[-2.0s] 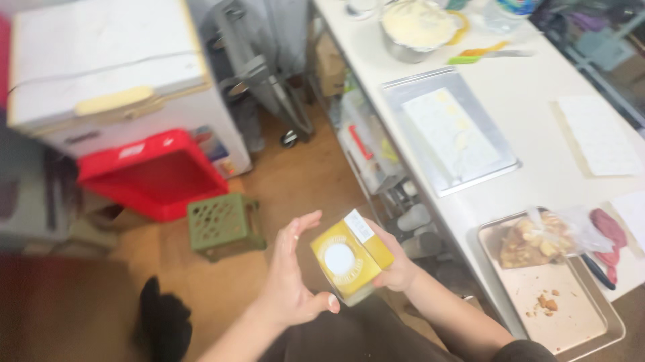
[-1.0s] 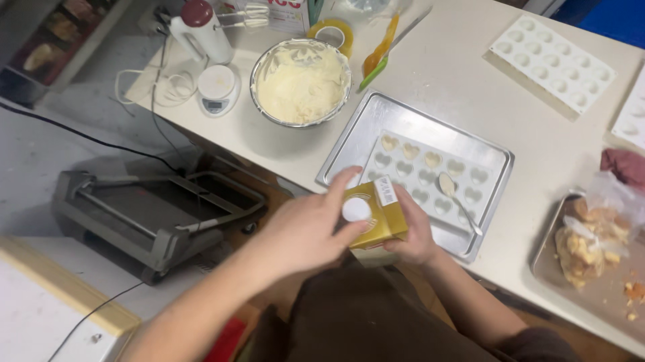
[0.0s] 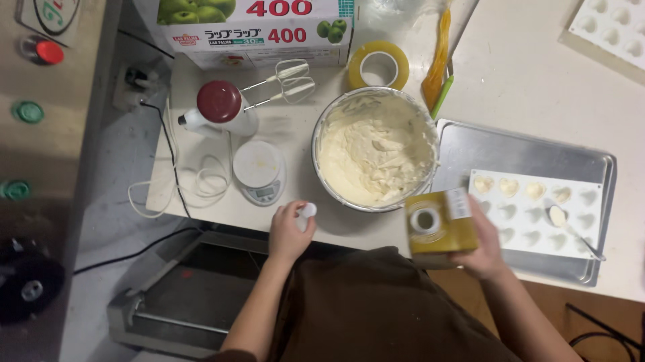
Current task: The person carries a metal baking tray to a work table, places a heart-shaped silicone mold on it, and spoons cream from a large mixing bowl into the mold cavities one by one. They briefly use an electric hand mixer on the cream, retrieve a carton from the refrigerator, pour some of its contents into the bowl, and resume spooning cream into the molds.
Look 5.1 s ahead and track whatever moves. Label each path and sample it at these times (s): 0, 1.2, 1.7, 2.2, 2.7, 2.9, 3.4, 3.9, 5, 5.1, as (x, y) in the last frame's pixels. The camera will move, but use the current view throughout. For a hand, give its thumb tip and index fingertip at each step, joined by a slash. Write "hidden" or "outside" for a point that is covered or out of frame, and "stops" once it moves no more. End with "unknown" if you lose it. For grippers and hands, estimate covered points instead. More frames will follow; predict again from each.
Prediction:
gold cream carton: (441, 227) (456, 173) (470, 172) (552, 183) (577, 193) (577, 201) (578, 196) (553, 74) stops
small white screw cap: (307, 210) (319, 203) stops
white and maroon electric hand mixer: (222, 109) (228, 122) (232, 148) (357, 148) (344, 157) (384, 141) (373, 157) (358, 148) (366, 142) (374, 171)
left hand: (312, 215)/(305, 201) (164, 118)/(194, 114) (134, 151)/(175, 144) (320, 156)/(319, 128) (333, 172)/(304, 120) (381, 161)/(365, 117) (372, 175)/(350, 123) (359, 168)/(326, 122) (373, 156)/(347, 125) (369, 194)/(351, 155)
right hand: (450, 257)/(454, 195) (441, 196)/(469, 143) (464, 204)/(494, 160) (541, 215)/(555, 181) (565, 227)/(573, 195) (566, 232)/(568, 208) (563, 211)/(559, 201) (539, 71)/(608, 69) (418, 102)/(398, 126) (427, 102)/(407, 124)

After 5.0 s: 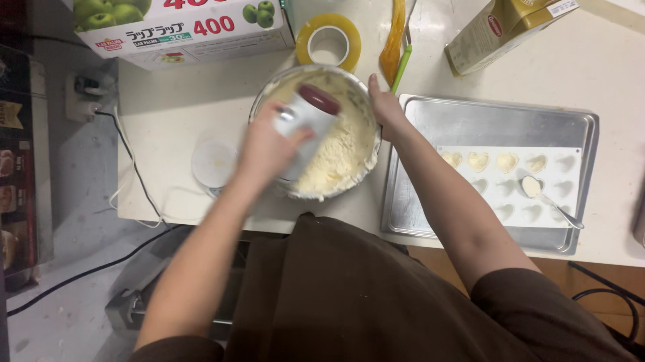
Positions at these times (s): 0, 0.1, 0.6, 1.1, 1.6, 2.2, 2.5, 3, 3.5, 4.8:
white and maroon electric hand mixer: (304, 125) (319, 154) (300, 151) (264, 120) (318, 121) (258, 99) (287, 156) (273, 126) (321, 109) (314, 110)
steel mixing bowl of cream: (315, 132) (319, 123) (316, 122) (321, 118) (326, 117) (322, 115) (320, 115) (318, 114) (317, 117) (322, 115)
left hand: (314, 139)/(286, 108) (319, 178)/(298, 138) (299, 160)/(277, 111) (287, 120)/(251, 79) (319, 119)/(293, 73) (262, 107)/(238, 70) (286, 154)/(270, 122) (282, 124)/(248, 91) (325, 111)/(301, 72) (320, 101)/(288, 76)
right hand: (374, 71)/(361, 98) (384, 69)/(371, 95) (383, 77)/(366, 102) (386, 83)/(365, 101) (389, 82)/(369, 105) (389, 84)/(369, 100) (390, 85)/(369, 100) (384, 81)/(363, 101) (383, 86)/(362, 105) (390, 87)/(368, 103)

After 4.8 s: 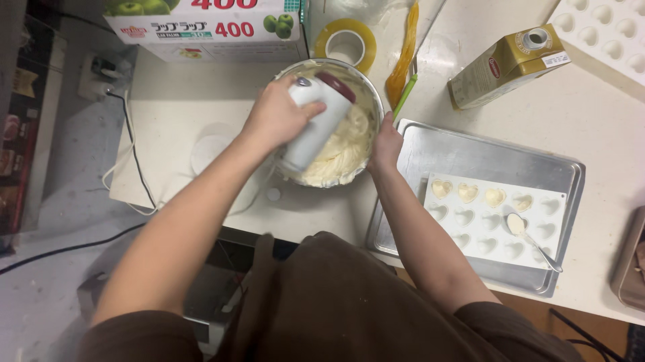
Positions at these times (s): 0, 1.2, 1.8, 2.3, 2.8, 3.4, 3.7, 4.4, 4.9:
white and maroon electric hand mixer: (316, 117) (321, 107) (296, 118) (300, 135) (306, 117) (315, 118) (303, 121) (180, 113) (178, 105)
steel mixing bowl of cream: (324, 123) (324, 121) (331, 120) (331, 118) (330, 119) (331, 120) (330, 120) (336, 128) (336, 128)
left hand: (323, 109)/(297, 82) (321, 123)/(300, 78) (295, 137)/(275, 85) (300, 124)/(284, 87) (293, 104)/(273, 60) (305, 96)/(285, 48) (305, 127)/(275, 47) (176, 137)/(171, 106) (167, 121)/(164, 105)
right hand: (392, 108)/(369, 120) (392, 113)/(371, 122) (396, 109)/(374, 117) (398, 109)/(376, 117) (395, 111)/(374, 120) (397, 109)/(376, 116) (405, 107)/(380, 122) (458, 207)/(439, 215) (478, 261)/(454, 267)

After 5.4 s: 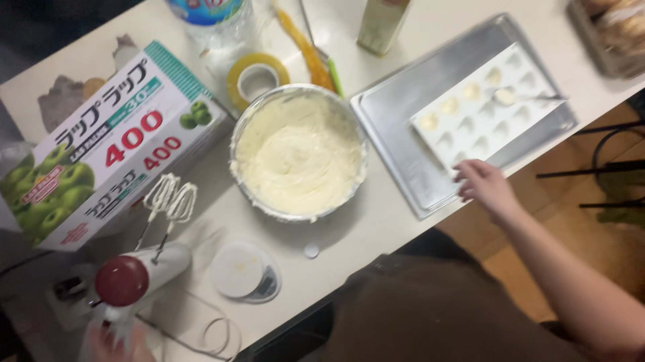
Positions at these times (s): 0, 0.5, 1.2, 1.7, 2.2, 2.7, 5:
gold cream carton: (384, 22) (384, 22) (556, 75) outside outside outside hidden
small white screw cap: (311, 250) (320, 255) outside outside outside outside hidden
white and maroon electric hand mixer: (136, 280) (150, 283) stops
left hand: (152, 308)/(127, 301) (313, 255)/(300, 246) (605, 94)/(618, 4) outside outside outside outside
right hand: (462, 167)/(455, 169) (397, 25)/outside (548, 113)/(583, 34) outside outside outside outside

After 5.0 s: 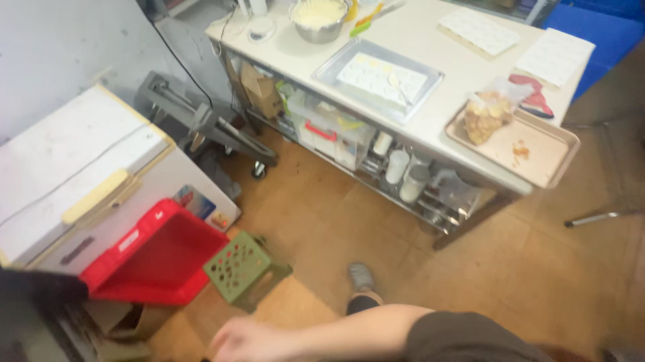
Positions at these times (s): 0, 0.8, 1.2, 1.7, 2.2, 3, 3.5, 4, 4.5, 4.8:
metal spoon: (398, 86) (402, 91) (407, 44) outside (320, 20) (407, 38) (413, 68) (420, 71) (424, 68) (419, 55)
left hand: (203, 333)/(166, 324) (315, 132)/(312, 121) (291, 71)/(290, 68) (279, 42)/(286, 52) (292, 63)/(303, 76) (279, 92)/(291, 103) (336, 98)/(339, 107) (344, 108)/(344, 104) stops
right hand: (232, 334)/(225, 326) (410, 124)/(417, 126) (421, 100)/(417, 105) (362, 43)/(363, 49) (340, 59)/(338, 67) (429, 90)/(425, 96) (426, 118)/(427, 119) (432, 120)/(434, 120) (440, 111)/(442, 117) (437, 97)/(439, 104)

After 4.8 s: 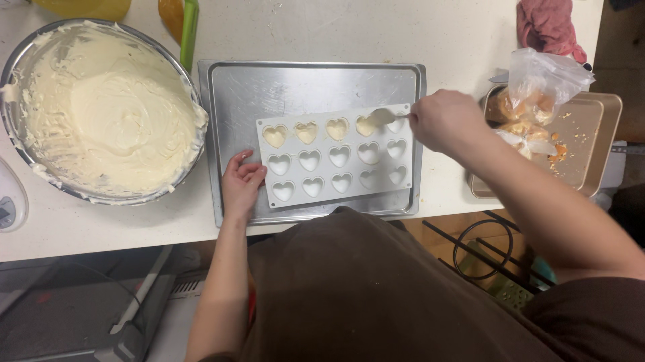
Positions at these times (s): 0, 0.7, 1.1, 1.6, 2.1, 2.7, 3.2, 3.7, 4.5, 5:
metal spoon: (390, 117) (372, 119) (390, 101) (226, 111) (184, 135) (232, 128) (388, 120) (383, 117) (400, 117) (421, 132)
left hand: (263, 169)/(251, 153) (261, 169)/(252, 153) (262, 168)/(253, 152) (226, 181)/(220, 169) (99, 195)/(121, 171) (141, 206)/(160, 194) (203, 199)/(220, 192) (217, 173)/(231, 169) (224, 171)/(232, 166) (245, 167)/(243, 160)
right hand: (417, 118)/(423, 125) (401, 113)/(402, 116) (424, 98)/(424, 96) (277, 114)/(273, 111) (198, 130)/(204, 134) (284, 130)/(280, 129) (424, 138)/(422, 132) (416, 135)/(414, 129) (428, 143)/(425, 136) (445, 158)/(443, 151)

